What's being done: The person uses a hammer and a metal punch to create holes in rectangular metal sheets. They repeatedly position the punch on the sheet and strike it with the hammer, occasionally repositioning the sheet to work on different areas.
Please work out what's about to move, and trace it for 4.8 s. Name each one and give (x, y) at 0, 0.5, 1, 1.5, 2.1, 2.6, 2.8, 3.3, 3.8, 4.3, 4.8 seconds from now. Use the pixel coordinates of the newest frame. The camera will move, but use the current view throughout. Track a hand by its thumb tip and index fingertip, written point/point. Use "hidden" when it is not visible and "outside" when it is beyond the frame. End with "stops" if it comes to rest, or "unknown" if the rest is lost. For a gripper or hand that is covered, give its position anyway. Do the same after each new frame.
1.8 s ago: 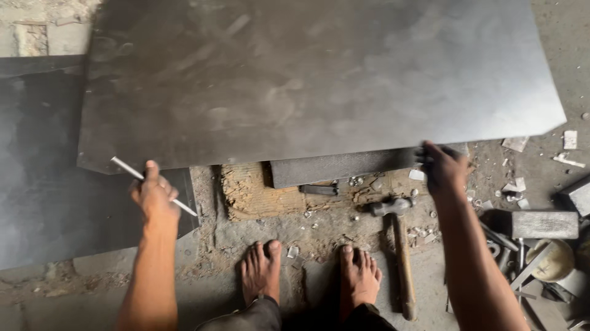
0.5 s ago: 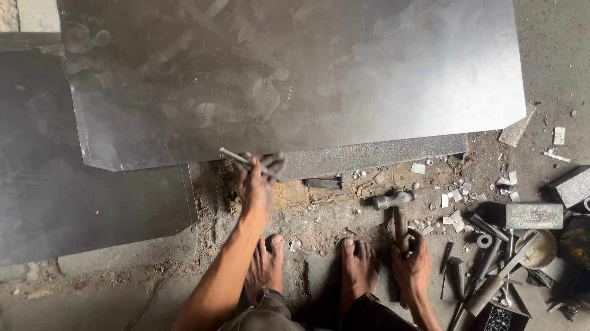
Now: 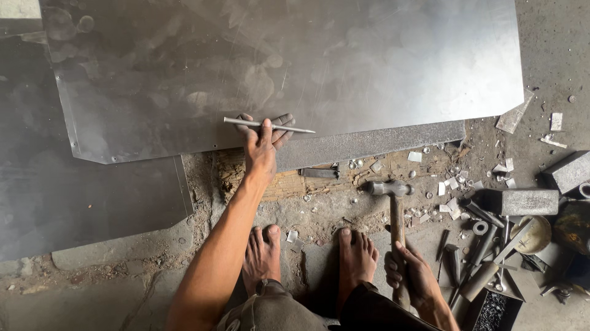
large metal sheet with clipped corners: (288, 55) (291, 60) (291, 60) (291, 60) (291, 60) (294, 62) (268, 64) (213, 68) (199, 71) (196, 74) (204, 78)
ball-peen hammer with wooden handle: (397, 230) (553, 215) (400, 170) (433, 208) (368, 190) (412, 233) (415, 228) (415, 228) (415, 228) (417, 225) (466, 230)
thin pointed metal punch: (269, 126) (333, 129) (326, 132) (311, 125) (292, 115) (245, 194) (216, 188) (147, 191) (137, 177) (268, 129) (331, 122)
left hand: (265, 123)/(237, 116) (316, 129)/(339, 120) (316, 134)/(332, 124) (343, 152)/(351, 143) (299, 116)/(295, 108) (246, 169)/(242, 171) (217, 155)/(215, 171) (142, 164)/(147, 176) (138, 159)/(145, 160) (263, 122)/(244, 113) (319, 128)/(324, 129)
right hand: (399, 248)/(392, 233) (464, 239)/(483, 211) (414, 212)/(423, 178) (420, 239)/(439, 207) (363, 203)/(372, 178) (410, 240)/(410, 236) (469, 152)/(460, 156) (418, 124)/(414, 126) (400, 118)/(400, 123) (413, 243)/(433, 228) (439, 263)/(458, 230)

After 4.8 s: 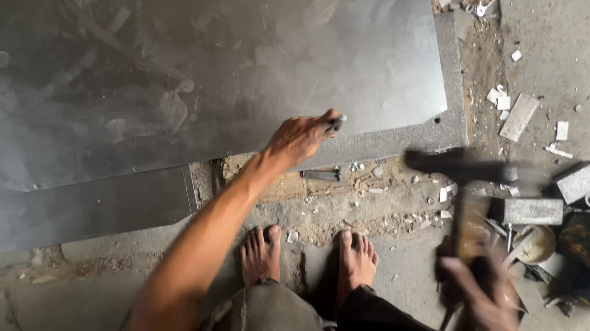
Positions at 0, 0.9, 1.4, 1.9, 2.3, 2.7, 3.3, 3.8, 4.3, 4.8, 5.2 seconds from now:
large metal sheet with clipped corners: (205, 73) (205, 73) (205, 73) (205, 73) (210, 81) (195, 74) (110, 88) (112, 93) (117, 100) stops
ball-peen hammer with wooden handle: (468, 230) (426, 188) (395, 191) (361, 173) (396, 240) (396, 240) (396, 240) (398, 227) (468, 210) (548, 220) (436, 203)
thin pointed metal punch: (335, 122) (307, 124) (304, 104) (301, 106) (233, 187) (216, 180) (125, 185) (275, 125) (333, 119) (334, 131) (312, 142)
left hand: (323, 128)/(327, 129) (308, 129)/(312, 124) (314, 104)/(312, 98) (303, 112)/(300, 105) (239, 166)/(238, 173) (213, 157)/(209, 172) (123, 161)/(131, 168) (278, 120)/(247, 113) (322, 128)/(326, 120) (324, 133)/(339, 123) (324, 131)/(332, 132)
right hand: (441, 263)/(460, 231) (416, 227)/(436, 190) (389, 219)/(401, 189) (365, 203)/(373, 183) (423, 203)/(418, 205) (432, 111)/(427, 116) (343, 125)/(343, 130) (389, 241)/(408, 225) (452, 258)/(467, 227) (445, 240)/(458, 194) (435, 247)/(447, 214)

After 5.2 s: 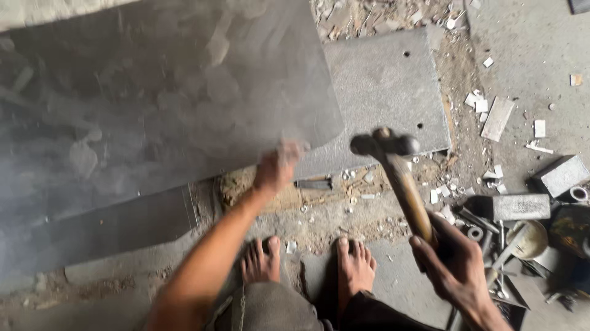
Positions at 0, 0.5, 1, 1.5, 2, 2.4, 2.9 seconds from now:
large metal sheet with clipped corners: (115, 121) (115, 121) (115, 121) (115, 121) (115, 121) (98, 106) (87, 141)
ball-peen hammer with wooden handle: (408, 198) (361, 179) (348, 157) (370, 152) (343, 167) (386, 210) (390, 213)
thin pointed metal punch: (295, 149) (289, 106) (289, 105) (287, 109) (286, 106) (242, 163) (234, 225)
left hand: (305, 139)/(313, 139) (299, 110)/(294, 98) (300, 114)/(294, 99) (296, 110)/(292, 103) (295, 108)/(290, 101) (253, 157)/(251, 159) (239, 202)/(243, 214)
right hand: (411, 239)/(422, 208) (366, 208)/(375, 183) (356, 182)/(365, 168) (370, 175)/(379, 161) (351, 192)/(359, 175) (382, 226)/(378, 218) (375, 121)/(372, 121)

